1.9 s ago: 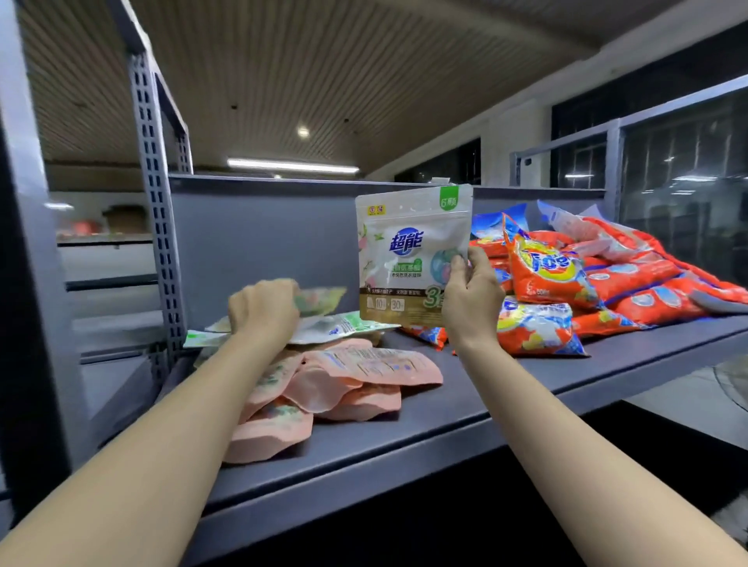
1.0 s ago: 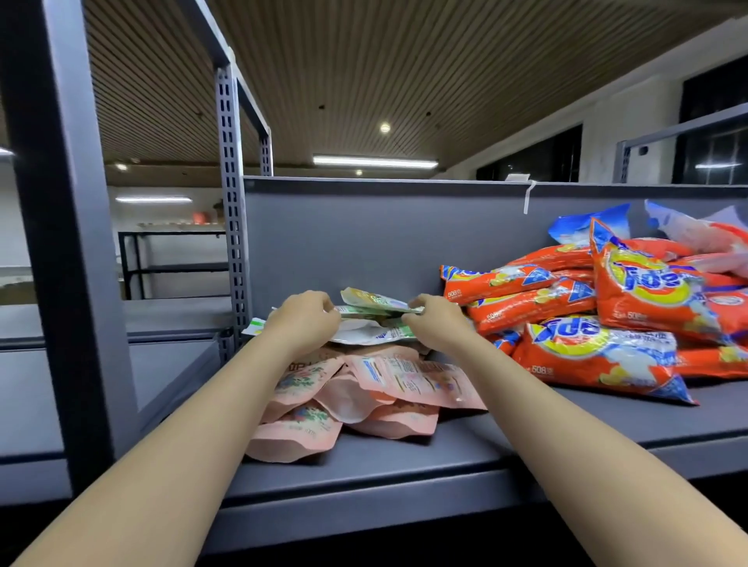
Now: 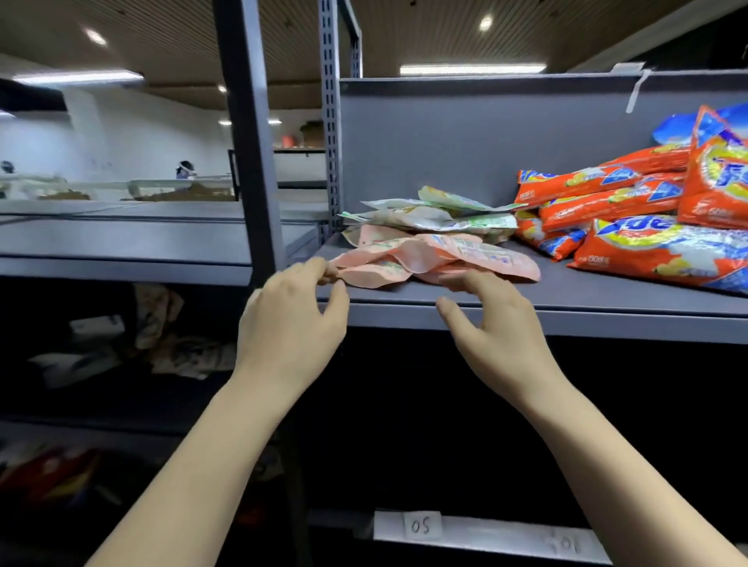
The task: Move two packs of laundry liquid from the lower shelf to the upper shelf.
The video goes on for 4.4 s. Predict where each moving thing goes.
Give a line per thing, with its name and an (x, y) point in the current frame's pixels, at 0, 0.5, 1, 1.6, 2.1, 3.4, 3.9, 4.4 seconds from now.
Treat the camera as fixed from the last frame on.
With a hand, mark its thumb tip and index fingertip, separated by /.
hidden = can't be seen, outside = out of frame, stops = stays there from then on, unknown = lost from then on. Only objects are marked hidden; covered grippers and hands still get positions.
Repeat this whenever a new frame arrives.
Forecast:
white and green laundry liquid pouch: (97, 331) (97, 331) (97, 331) (97, 331) (97, 331) (97, 331) (84, 352) (58, 339)
white and green laundry liquid pouch: (76, 366) (76, 366) (76, 366) (76, 366) (76, 366) (76, 366) (65, 370) (82, 340)
left hand: (335, 278)/(337, 274) (120, 410)/(130, 394) outside outside outside (50, 345)/(60, 343) (71, 354)/(48, 345) (35, 351)/(34, 340)
right hand: (439, 298)/(439, 282) (242, 428)/(247, 399) (48, 481)/(78, 448) (43, 413)/(65, 396) (54, 380)/(75, 369) (102, 381)/(102, 377) (103, 360)/(107, 358) (109, 342)/(116, 333)

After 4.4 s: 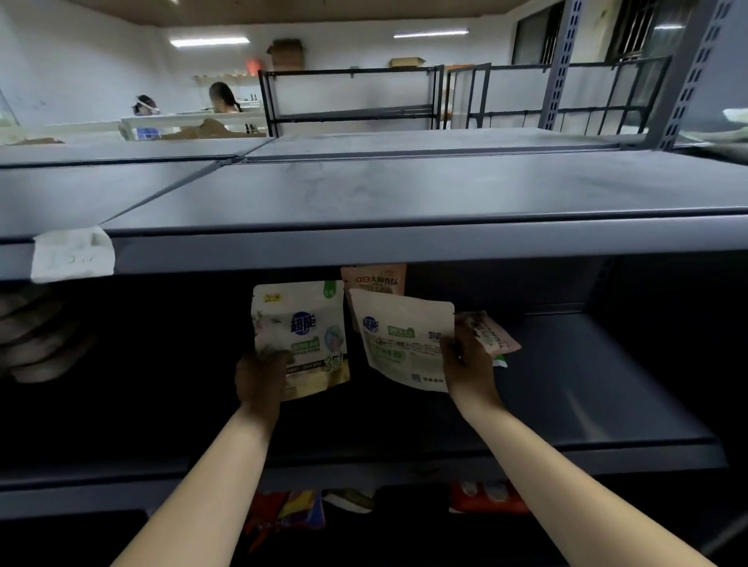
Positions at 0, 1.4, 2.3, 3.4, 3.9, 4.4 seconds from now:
white and green laundry liquid pouch: (300, 337) outside outside outside outside outside
white and green laundry liquid pouch: (404, 339) outside hidden outside outside outside
left hand: (291, 358)/(271, 342) (740, 470)/(710, 482) outside outside outside outside
right hand: (443, 336)/(435, 323) outside unknown

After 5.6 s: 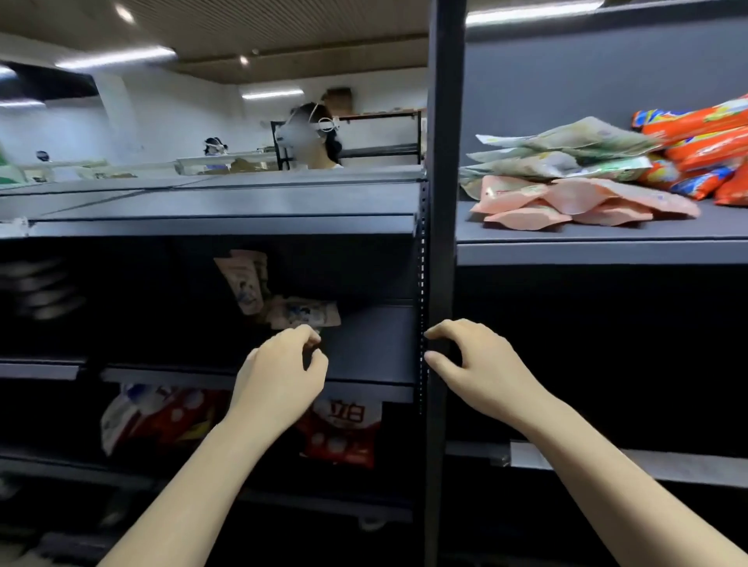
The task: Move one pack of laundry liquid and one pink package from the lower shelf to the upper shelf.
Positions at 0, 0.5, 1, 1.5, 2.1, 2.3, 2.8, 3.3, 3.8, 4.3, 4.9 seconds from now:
white and green laundry liquid pouch: hidden (306, 330) (306, 330) (306, 330) (301, 321) (299, 318) (296, 311) (305, 290) (295, 302) (303, 305) (373, 249)
pink illustrated pouch: (304, 313) (304, 313) (304, 313) (304, 313) (305, 316) (308, 317) (345, 293) (369, 308) (374, 305) (395, 309) (548, 232)
left hand: (316, 344)/(320, 335) (239, 362)/(243, 358) (238, 334)/(238, 327) (262, 330)/(266, 310) (269, 327)/(278, 298) (270, 326)/(279, 306) (281, 318)/(290, 310) (285, 315)/(280, 311) (269, 304)/(272, 315) (268, 305)/(273, 317) (320, 252)/(327, 258)
right hand: (425, 349)/(421, 330) (339, 369)/(344, 355) (325, 336)/(332, 324) (312, 324)/(326, 324) (312, 328)/(347, 318) (318, 326)/(343, 324) (350, 278)/(354, 273) (367, 307)/(369, 307) (374, 308)/(373, 297) (388, 315)/(392, 291) (555, 224)/(550, 227)

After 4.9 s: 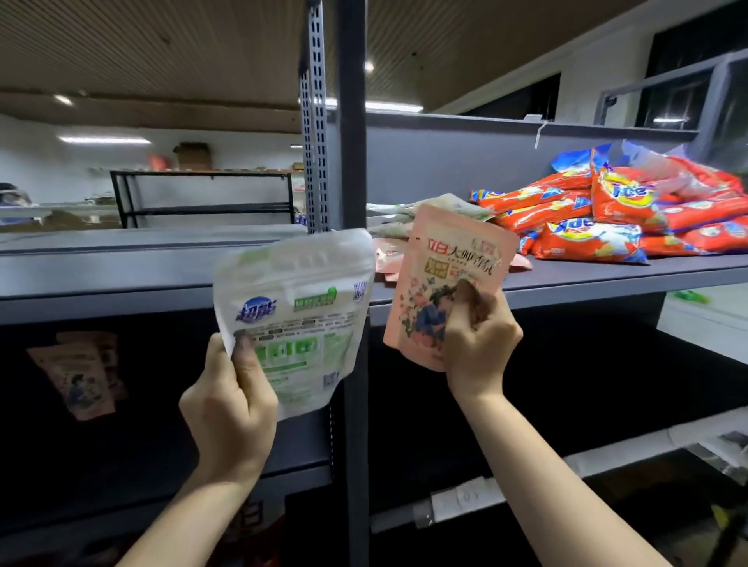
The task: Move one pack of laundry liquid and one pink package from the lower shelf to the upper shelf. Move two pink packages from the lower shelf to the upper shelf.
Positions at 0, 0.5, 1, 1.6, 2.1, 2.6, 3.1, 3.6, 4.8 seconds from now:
white and green laundry liquid pouch: (296, 323) (405, 216) (408, 143) (414, 212) (406, 204) stops
pink illustrated pouch: (448, 289) (547, 203) (502, 255) stops
left hand: (238, 335)/(245, 341) (410, 220)/(401, 242) (430, 139)/(413, 138) (452, 196)/(429, 203) (434, 201)/(426, 201) (467, 236)/(455, 236) (391, 332)/(385, 330) (130, 472)/(133, 475) (43, 444)/(35, 441)
right hand: (464, 285)/(457, 287) (582, 191)/(572, 197) (509, 249)/(490, 249) (505, 253)/(496, 240) (512, 254)/(501, 244) (516, 272)/(507, 261) (464, 342)/(451, 325) (260, 468)/(253, 434) (123, 449)/(135, 425)

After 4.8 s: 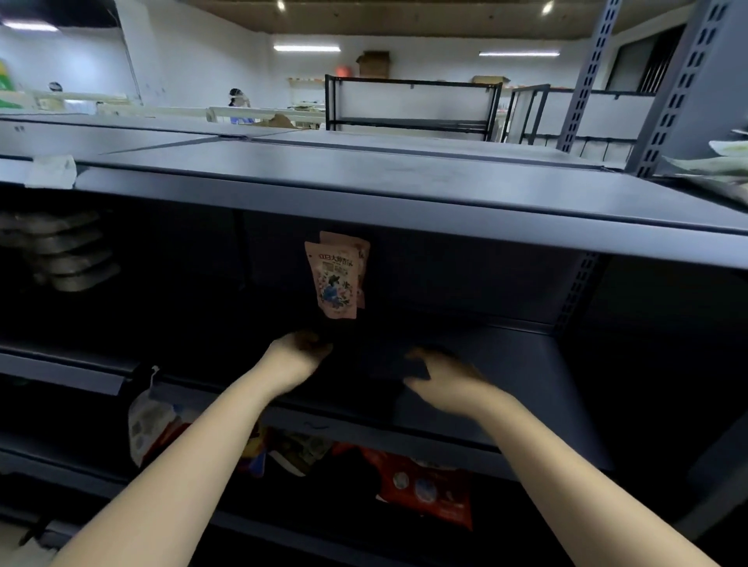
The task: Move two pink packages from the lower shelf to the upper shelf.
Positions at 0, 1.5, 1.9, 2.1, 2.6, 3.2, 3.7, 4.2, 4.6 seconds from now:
pink illustrated pouch: (334, 281) (314, 287) (317, 290) (325, 305) (391, 332) (639, 391) outside outside outside
pink illustrated pouch: (355, 260) (350, 275) (385, 285) (420, 297) (503, 328) outside outside outside outside
left hand: (332, 341)/(318, 332) (301, 281)/(299, 279) (297, 281)/(303, 280) (303, 292)/(310, 295) (364, 320)/(373, 327) (636, 377)/(662, 417) outside outside outside
right hand: (400, 373)/(401, 348) (357, 278)/(364, 282) (407, 285)/(401, 297) (442, 303)/(435, 308) (529, 338)/(522, 335) outside outside outside outside

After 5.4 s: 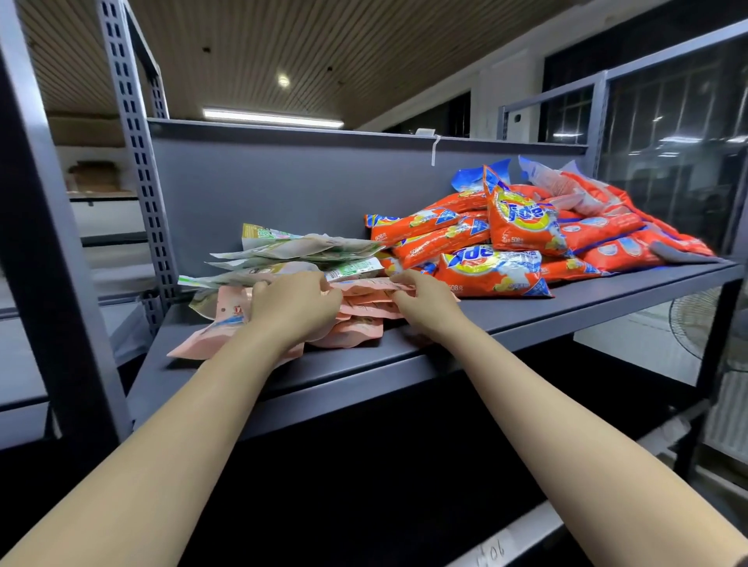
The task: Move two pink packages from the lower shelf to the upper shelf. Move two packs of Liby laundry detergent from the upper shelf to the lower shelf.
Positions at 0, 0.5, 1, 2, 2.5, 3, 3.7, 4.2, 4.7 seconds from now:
pink illustrated pouch: (376, 288) (418, 288) (418, 288) hidden hidden hidden hidden hidden hidden
red and blue Liby detergent bag: (554, 186) (554, 186) (554, 186) (554, 186) (554, 186) (554, 186) (568, 186) (605, 163) (562, 194)
red and blue Liby detergent bag: (593, 191) (593, 191) (593, 191) (593, 191) (593, 191) (593, 191) (599, 194) (641, 175) (638, 234)
left hand: (330, 285)/(326, 301) (407, 289)/(410, 299) (593, 382)/(590, 383) (741, 353)/(741, 357) (699, 264)/(697, 267) (626, 178)/(611, 190) (592, 176)/(574, 180) (633, 162)/(623, 175) (587, 200)/(576, 197)
right hand: (397, 289)/(390, 277) (469, 304)/(459, 287) (686, 398)/(669, 371) outside (742, 276)/(737, 261) (656, 205)/(648, 199) (618, 202)/(614, 206) (662, 182)/(652, 174) (631, 214)/(652, 184)

